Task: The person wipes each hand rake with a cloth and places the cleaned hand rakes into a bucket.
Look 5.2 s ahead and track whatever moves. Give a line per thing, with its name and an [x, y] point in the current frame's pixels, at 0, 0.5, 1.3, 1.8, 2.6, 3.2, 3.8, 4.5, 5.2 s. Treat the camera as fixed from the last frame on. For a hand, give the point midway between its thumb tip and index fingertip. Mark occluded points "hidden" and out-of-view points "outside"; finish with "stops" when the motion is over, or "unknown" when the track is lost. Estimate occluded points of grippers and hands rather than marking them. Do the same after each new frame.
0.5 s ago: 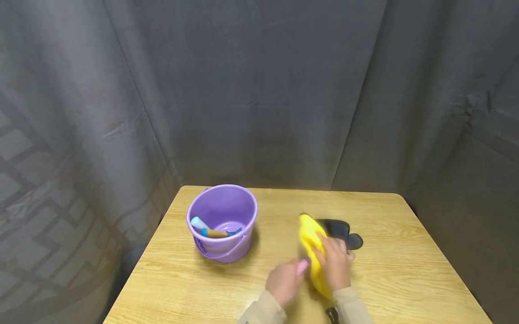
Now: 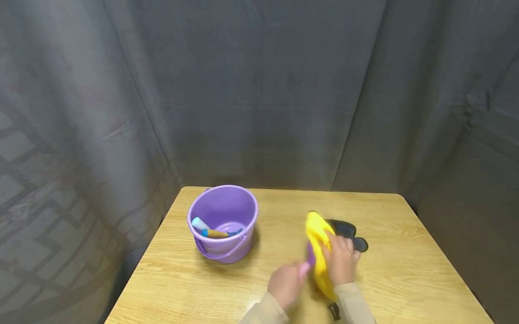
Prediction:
yellow and gray cloth: [326, 249] [329, 251] [330, 255] [331, 256] [348, 254] [351, 243] [327, 245] [312, 255] [314, 257]
right hand: [326, 240] [332, 238] [341, 236] [345, 235] [368, 237] [366, 230] [329, 238] [307, 253] [312, 249]

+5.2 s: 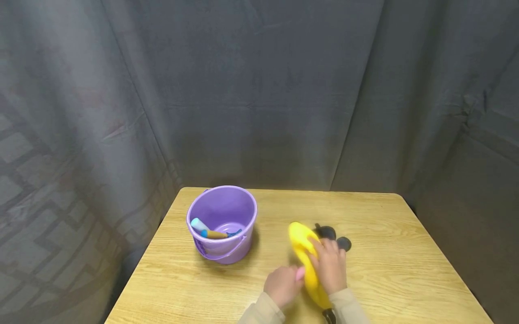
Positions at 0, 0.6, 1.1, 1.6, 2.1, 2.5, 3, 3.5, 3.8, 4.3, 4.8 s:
yellow and gray cloth: [313, 257] [323, 258] [327, 262] [328, 262] [328, 260] [337, 258] [349, 252] [330, 246] [314, 253] [307, 251] [310, 250]
right hand: [312, 248] [326, 244] [333, 242] [337, 239] [341, 235] [353, 235] [367, 231] [338, 230] [313, 242] [298, 247] [308, 240]

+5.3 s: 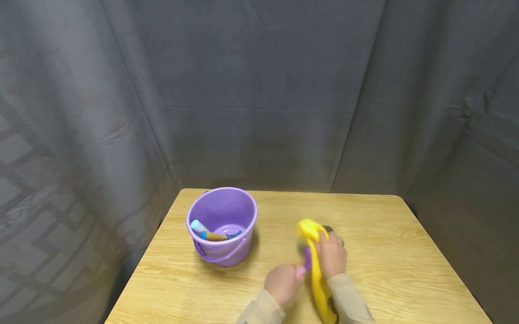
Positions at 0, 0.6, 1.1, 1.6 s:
yellow and gray cloth: [317, 257] [321, 259] [341, 254] hidden
purple hand rake with pink handle: [305, 267] [303, 267] [295, 257] hidden
left hand: [302, 283] [300, 283] [291, 274] unknown
right hand: [320, 238] [332, 235] [363, 236] unknown

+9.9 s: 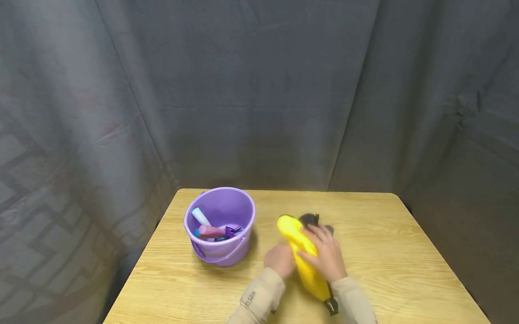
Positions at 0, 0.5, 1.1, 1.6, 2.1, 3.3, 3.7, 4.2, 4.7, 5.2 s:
yellow and gray cloth: [307, 252] [308, 251] [317, 247] [327, 250] [333, 254] [350, 241] [335, 232] [307, 238] stops
green hand rake with wooden handle: [296, 253] [299, 252] [303, 250] [306, 254] [307, 256] [302, 253] [300, 251] stops
right hand: [304, 243] [307, 240] [320, 234] [335, 232] [345, 235] [369, 223] [350, 219] [307, 233] [295, 241] [300, 238]

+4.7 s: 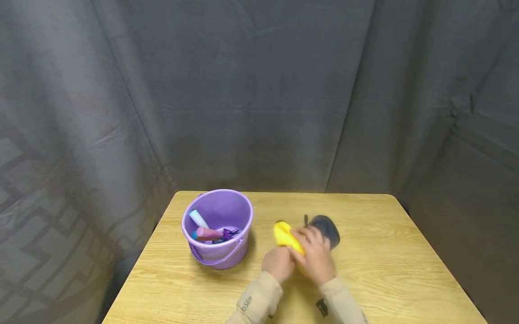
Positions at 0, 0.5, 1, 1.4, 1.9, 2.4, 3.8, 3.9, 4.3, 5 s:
yellow and gray cloth: [302, 238] [303, 238] [306, 238] [309, 240] [314, 243] [323, 247] [340, 246] [342, 245] [339, 235] [307, 234]
left hand: [294, 263] [297, 263] [297, 264] [299, 266] [298, 267] [298, 269] [296, 272] [295, 274] [296, 274] [297, 269]
right hand: [292, 242] [297, 239] [303, 234] [307, 232] [316, 229] [330, 225] [359, 226] [360, 225] [354, 220] [309, 234]

